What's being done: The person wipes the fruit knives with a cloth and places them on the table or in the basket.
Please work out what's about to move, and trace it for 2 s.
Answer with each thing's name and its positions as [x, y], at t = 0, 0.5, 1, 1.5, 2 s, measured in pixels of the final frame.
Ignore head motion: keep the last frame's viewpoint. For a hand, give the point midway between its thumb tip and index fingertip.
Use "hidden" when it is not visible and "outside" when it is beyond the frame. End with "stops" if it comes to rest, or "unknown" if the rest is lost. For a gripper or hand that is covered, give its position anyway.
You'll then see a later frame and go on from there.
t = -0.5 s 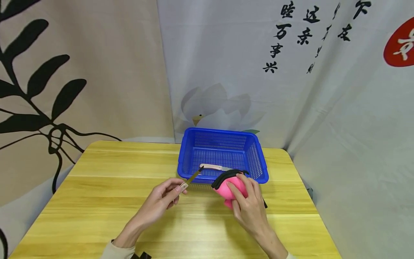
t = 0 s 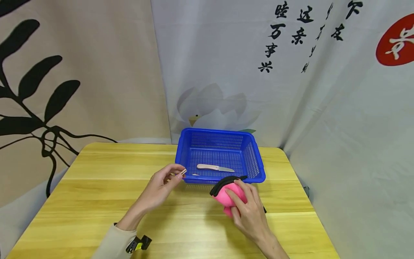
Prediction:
fruit knife with pale pink handle: [184, 172] [194, 153] [202, 150] [203, 150] [214, 166]
left hand: [179, 172] [186, 157] [195, 152] [197, 147] [195, 149]

